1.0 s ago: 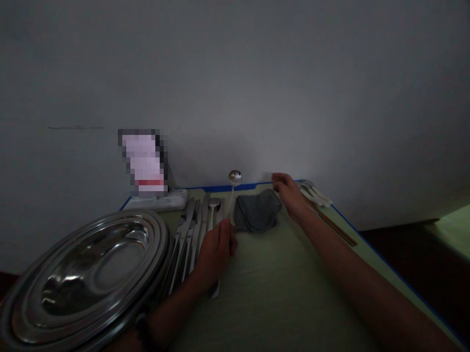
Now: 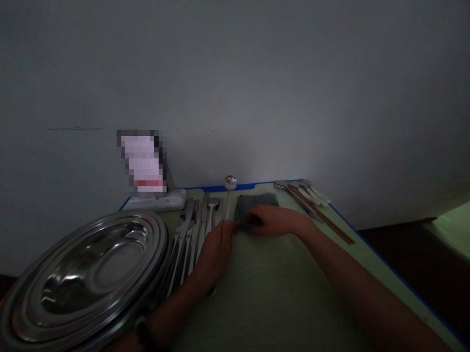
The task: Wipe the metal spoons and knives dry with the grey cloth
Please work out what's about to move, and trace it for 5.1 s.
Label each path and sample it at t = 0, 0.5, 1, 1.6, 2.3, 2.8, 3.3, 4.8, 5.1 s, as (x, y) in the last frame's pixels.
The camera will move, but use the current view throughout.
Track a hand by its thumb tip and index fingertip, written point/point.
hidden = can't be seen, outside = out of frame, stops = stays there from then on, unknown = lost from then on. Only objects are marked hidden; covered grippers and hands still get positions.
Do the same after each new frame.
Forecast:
grey cloth: (255, 209) (260, 214) (254, 212) (254, 210) (258, 215) (257, 216) (258, 204) (257, 204) (264, 198)
long round-bowled metal spoon: (228, 206) (237, 206) (235, 208) (235, 207) (242, 212) (241, 213) (243, 205) (248, 222) (250, 218)
left hand: (230, 220)/(242, 224) (232, 222)/(241, 221) (232, 221)/(242, 218) (231, 221)/(239, 217) (235, 223)/(243, 226) (235, 225)/(244, 224) (238, 224)/(244, 236) (249, 238)/(248, 254) (247, 233)/(246, 250)
right hand: (252, 231)/(248, 224) (270, 213)/(267, 190) (258, 224)/(257, 224) (252, 236)/(247, 229) (264, 201)/(268, 198) (261, 205)/(272, 198) (267, 185)/(261, 187) (258, 193)/(254, 194) (265, 183)/(250, 188)

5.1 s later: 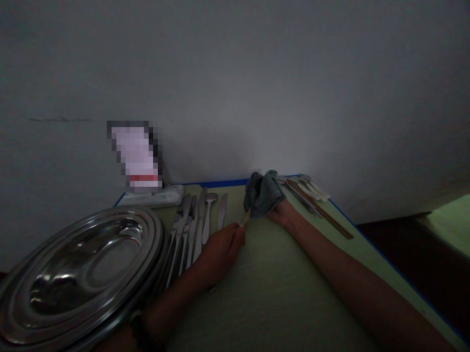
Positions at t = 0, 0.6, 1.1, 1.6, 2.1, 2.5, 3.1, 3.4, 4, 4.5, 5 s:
grey cloth: (263, 194) (254, 200) (254, 201) (253, 203) (251, 204) (253, 201) (257, 199) (253, 202) (247, 208) stops
long round-bowled metal spoon: (248, 214) (243, 220) (247, 221) (245, 224) (246, 224) (247, 223) (253, 226) (253, 229) (250, 235) (247, 231) (248, 231)
left hand: (245, 229)/(244, 246) (248, 232)/(246, 249) (250, 237)/(248, 250) (248, 239)/(247, 220) (248, 244)/(252, 244) (248, 244)/(252, 244) (254, 263)/(260, 242) (254, 267)/(260, 248) (259, 279)/(258, 255) (251, 261)/(255, 257) (255, 264)/(255, 259)
right hand: (264, 179)/(248, 183) (252, 191)/(249, 189) (252, 192)/(249, 187) (250, 196)/(246, 188) (249, 197)/(244, 189) (250, 191)/(241, 189) (255, 185)/(251, 189) (251, 190)/(249, 191) (245, 197)/(242, 193) (245, 195)/(243, 195) (244, 199)/(242, 194)

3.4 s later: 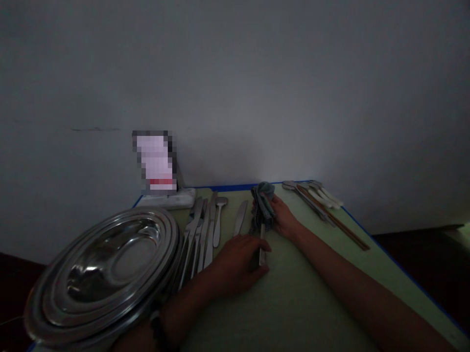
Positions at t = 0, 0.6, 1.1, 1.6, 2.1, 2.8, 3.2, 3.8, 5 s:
grey cloth: (263, 206) (256, 213) (259, 211) (258, 213) (258, 214) (247, 206) stops
long round-bowled metal spoon: (262, 234) (259, 239) (256, 235) (257, 235) (256, 235) (241, 223) (243, 219) (244, 226) (245, 226)
left hand: (264, 271)/(269, 253) (269, 284)/(268, 260) (260, 265)/(264, 261) (264, 268)/(265, 263) (265, 261)/(263, 261) (250, 240)/(248, 242) (248, 233)/(253, 239) (254, 241)/(259, 245) (251, 238)/(258, 244)
right hand: (261, 195)/(259, 195) (255, 201)/(251, 197) (255, 199)/(253, 199) (253, 203)/(252, 198) (254, 202)/(250, 200) (244, 195)/(242, 192) (247, 197)/(243, 193) (245, 195)/(242, 194) (249, 194)/(237, 192)

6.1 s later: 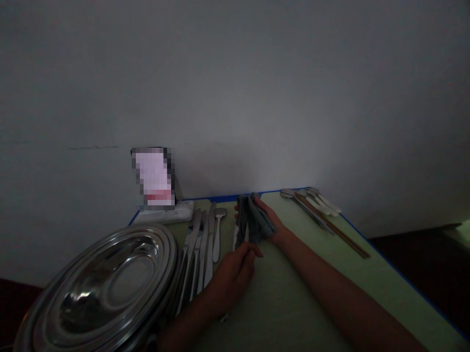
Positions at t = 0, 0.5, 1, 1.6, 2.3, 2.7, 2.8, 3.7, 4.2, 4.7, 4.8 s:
left hand: (254, 252)/(261, 258) (255, 257)/(263, 261) (256, 257)/(264, 262) (257, 259)/(266, 265) stops
right hand: (252, 198)/(241, 203) (246, 203)/(241, 207) (247, 214)/(244, 204) (250, 205)/(241, 207) (252, 197)/(241, 206) (247, 203)/(242, 206) (248, 205)/(242, 206) stops

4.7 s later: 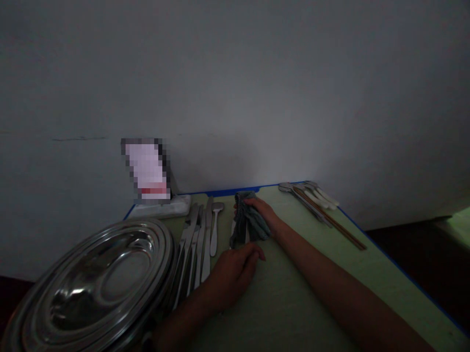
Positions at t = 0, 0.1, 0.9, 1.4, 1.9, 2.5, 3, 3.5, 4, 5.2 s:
grey cloth: (250, 217) (250, 217) (249, 217) (249, 217) (247, 217) (248, 217) (256, 209) stops
long round-bowled metal spoon: (248, 235) (248, 235) (247, 235) (247, 235) (246, 235) (243, 222) (249, 216) (250, 216) (248, 221) (251, 223)
shiny metal spoon: (214, 227) (214, 227) (214, 227) (214, 227) (214, 227) (214, 227) (216, 214) hidden hidden (229, 212)
long metal table knife: (206, 241) (206, 241) (206, 241) (206, 241) (206, 241) (206, 241) (206, 219) (222, 220) (220, 214) (220, 214)
left hand: (256, 256)/(264, 261) (256, 256)/(264, 262) (256, 256)/(264, 261) (256, 255)/(265, 261) (254, 253)/(263, 258) (246, 240)/(251, 238) (240, 239)/(228, 221) (231, 241)/(233, 232) (232, 249)/(231, 245) (227, 225)/(236, 229)
right hand: (244, 202)/(239, 201) (244, 202)/(239, 201) (244, 202)/(239, 200) (244, 202)/(239, 201) (247, 192)/(239, 200) (243, 199)/(240, 204) (255, 189)/(254, 194) (254, 189)/(252, 196) (251, 191)/(250, 197) (251, 192)/(248, 197)

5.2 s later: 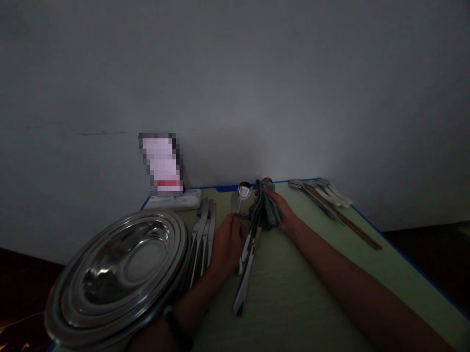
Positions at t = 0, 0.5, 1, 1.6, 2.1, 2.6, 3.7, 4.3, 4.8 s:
grey cloth: (264, 206) (265, 206) (265, 207) (276, 204) (273, 205) (272, 205) (263, 204) (261, 199) (257, 197)
long round-bowled metal spoon: (261, 217) (261, 217) (262, 217) (275, 214) (272, 214) (272, 214) (260, 218) (255, 215) (258, 212)
shiny metal spoon: (240, 205) (238, 205) (239, 205) (237, 219) (241, 215) (234, 214) (222, 216) stops
small metal spoon: (246, 244) (246, 244) (246, 244) (246, 244) (246, 244) (246, 217) (232, 216) stops
long metal table knife: (234, 207) (234, 207) (234, 207) (234, 207) (234, 207) (227, 214) (210, 237) stops
left hand: (238, 217)/(247, 222) (242, 216)/(245, 218) (238, 213)/(244, 225) (237, 229)/(234, 202) (241, 240)/(245, 208) (257, 242)/(257, 224) (258, 238)/(257, 217) (253, 224)/(252, 204) (252, 235)/(268, 237)
right hand: (262, 186)/(258, 192) (261, 187)/(257, 191) (261, 187)/(257, 192) (270, 182)/(268, 185) (268, 185)/(264, 187) (266, 184)/(264, 190) (264, 184)/(257, 187) (268, 182)/(264, 186) (261, 170)/(253, 180)

